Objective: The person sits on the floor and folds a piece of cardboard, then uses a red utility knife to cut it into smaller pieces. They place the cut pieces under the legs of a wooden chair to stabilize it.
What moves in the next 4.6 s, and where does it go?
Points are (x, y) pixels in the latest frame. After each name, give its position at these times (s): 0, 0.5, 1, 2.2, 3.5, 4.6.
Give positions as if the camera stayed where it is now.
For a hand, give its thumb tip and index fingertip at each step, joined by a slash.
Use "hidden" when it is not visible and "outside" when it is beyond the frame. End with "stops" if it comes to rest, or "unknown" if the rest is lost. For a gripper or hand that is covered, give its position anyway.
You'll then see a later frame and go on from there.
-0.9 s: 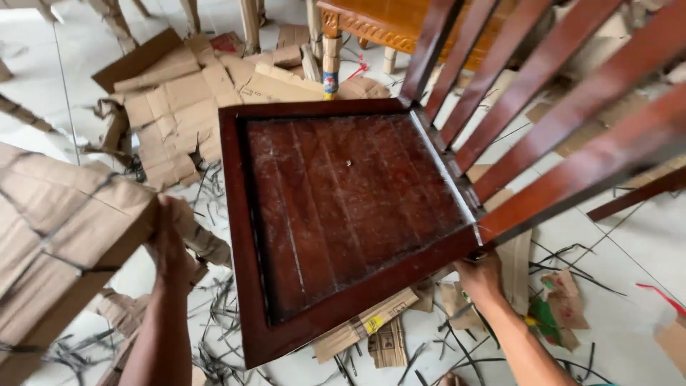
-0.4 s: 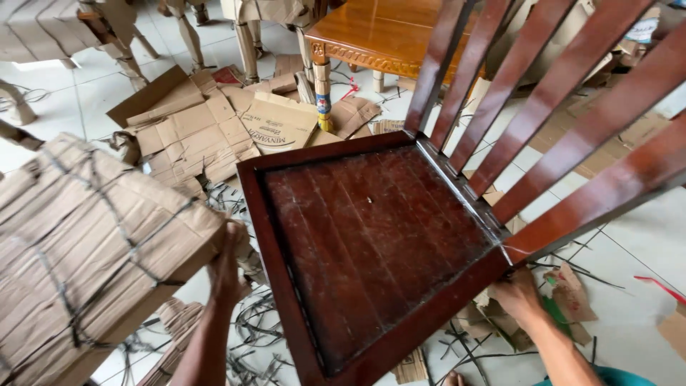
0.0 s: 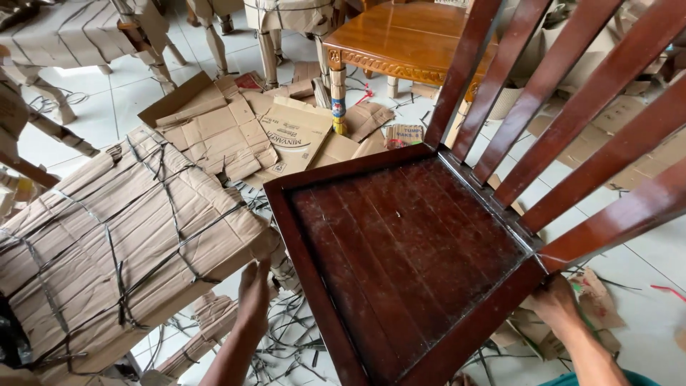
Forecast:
dark red wooden chair: (413, 252) (416, 247) (424, 246) (426, 248) (377, 334) (303, 378)
cardboard-wrapped chair: (123, 241) (114, 227) (131, 197) (143, 147) (175, 301) (175, 301)
left hand: (265, 253)/(268, 252) (138, 276)/(149, 270) (136, 239)/(142, 237) (120, 195)/(61, 236) outside outside
right hand: (520, 281)/(522, 284) (519, 279)/(517, 278) (522, 273)/(517, 270) (547, 281)/(548, 288) (477, 323)/(478, 326) (406, 303)/(402, 284)

